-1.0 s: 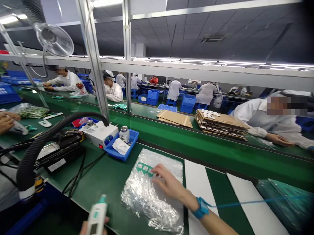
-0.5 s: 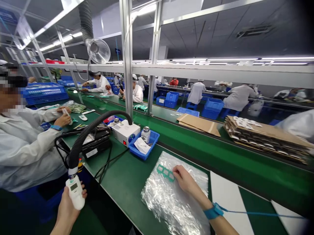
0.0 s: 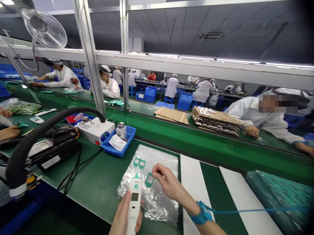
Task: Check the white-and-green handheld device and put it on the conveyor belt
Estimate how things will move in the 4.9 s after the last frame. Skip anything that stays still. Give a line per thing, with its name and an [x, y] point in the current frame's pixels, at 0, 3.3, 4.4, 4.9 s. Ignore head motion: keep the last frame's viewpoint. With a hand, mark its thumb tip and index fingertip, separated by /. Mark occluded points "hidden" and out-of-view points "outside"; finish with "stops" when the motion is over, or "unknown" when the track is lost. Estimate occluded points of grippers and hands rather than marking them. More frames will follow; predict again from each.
white-and-green handheld thermometer: [134, 202] [177, 217] [176, 213] [176, 214]
green display faceplate sticker: [150, 180] [177, 210] [176, 205] [178, 205]
left hand: [129, 189]/[142, 202] [174, 200]/[183, 216] [182, 209]/[178, 203] [172, 196]/[184, 215]
right hand: [154, 172]/[155, 176] [193, 197]/[194, 203] [189, 200]/[192, 208] [182, 203]/[185, 208]

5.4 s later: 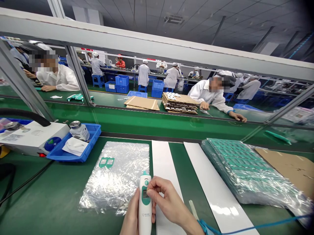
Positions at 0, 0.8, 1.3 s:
left hand: [141, 187]/[152, 202] [146, 194]/[146, 188] [145, 196]/[144, 191]

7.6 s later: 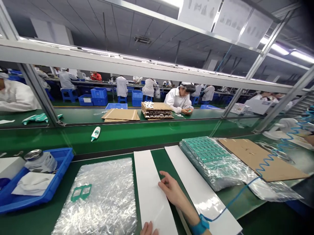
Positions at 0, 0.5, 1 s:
right hand: [159, 182]/[158, 173] [165, 182]/[160, 175] [149, 150]/[148, 152]

